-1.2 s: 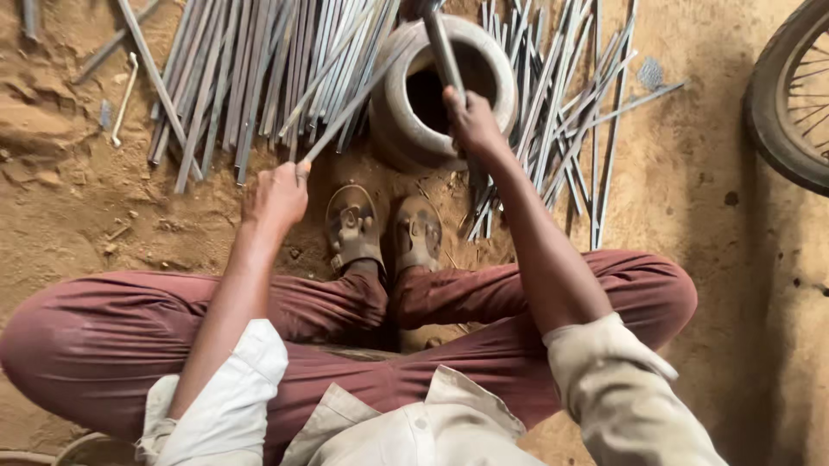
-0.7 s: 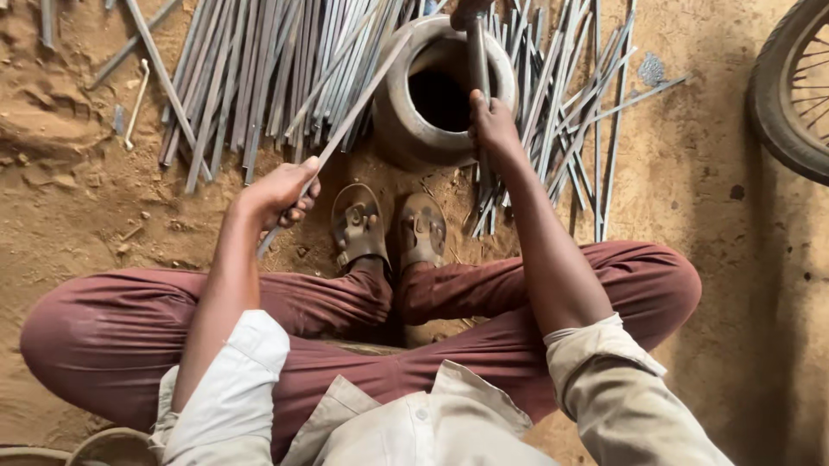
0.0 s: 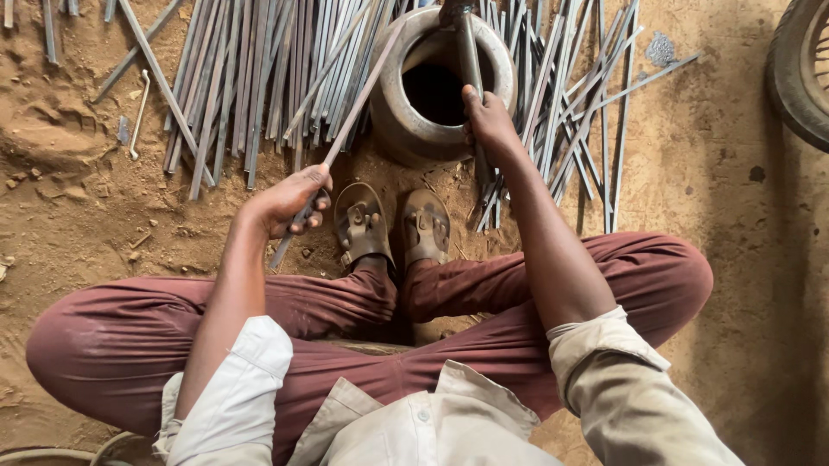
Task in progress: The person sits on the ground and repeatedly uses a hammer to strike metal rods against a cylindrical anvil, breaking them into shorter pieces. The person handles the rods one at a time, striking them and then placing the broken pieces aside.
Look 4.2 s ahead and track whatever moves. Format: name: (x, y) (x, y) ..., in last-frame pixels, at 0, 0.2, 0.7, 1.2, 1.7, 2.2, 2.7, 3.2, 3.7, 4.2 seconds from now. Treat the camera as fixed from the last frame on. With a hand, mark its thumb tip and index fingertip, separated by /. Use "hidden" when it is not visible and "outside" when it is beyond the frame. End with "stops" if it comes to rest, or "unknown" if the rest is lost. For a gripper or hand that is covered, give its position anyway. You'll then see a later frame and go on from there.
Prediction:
square metal rod: (337, 145) (337, 146) (307, 133) (307, 132) (290, 123) (295, 117) (305, 123) (266, 123) (327, 139) (337, 146)
metal-handled hammer: (473, 80) (474, 82) (465, 88) (459, 94) (461, 92) (448, 91) (500, 80) (491, 84) (486, 65) (472, 77)
left hand: (324, 166)/(326, 192) (326, 169)/(324, 194) (290, 161)/(281, 174) (288, 156)/(279, 170) (272, 135)/(261, 152) (277, 139)/(265, 157) (280, 143)/(270, 159) (243, 155)/(234, 165) (312, 159)/(310, 176) (325, 169)/(325, 190)
right hand: (466, 85)/(470, 111) (467, 86)/(470, 112) (461, 92)/(462, 116) (455, 93)/(455, 116) (473, 56)/(460, 88) (438, 68)/(437, 90) (477, 43)/(466, 61) (506, 32)/(492, 61) (481, 70)/(475, 93) (469, 79)/(466, 107)

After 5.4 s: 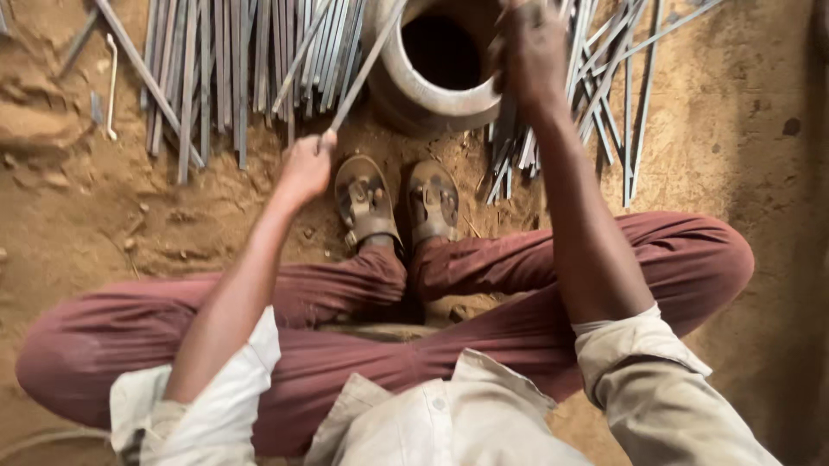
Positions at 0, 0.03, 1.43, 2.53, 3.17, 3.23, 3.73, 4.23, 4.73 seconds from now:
square metal rod: (347, 102) (347, 98) (376, 98) (386, 110) (412, 110) (414, 109) (498, 78) (512, 98) (525, 109)
metal-handled hammer: (513, 18) (519, 18) (516, 35) (542, 38) (531, 59) (535, 57) (527, 70) (519, 89) (516, 96)
left hand: (333, 132)/(328, 152) (332, 132)/(327, 151) (358, 136)/(352, 143) (367, 134)/(367, 144) (391, 147)/(395, 167) (397, 158)/(397, 172) (494, 135)/(519, 112) (505, 132)/(528, 106) (512, 131)/(527, 103)
right hand: outside/(502, 29) outside/(511, 19) (511, 50)/(500, 74) (542, 49)/(524, 81) (530, 65)/(515, 96) (536, 62)/(520, 93) (530, 62)/(514, 90) (528, 66)/(508, 88) (522, 74)/(504, 91)

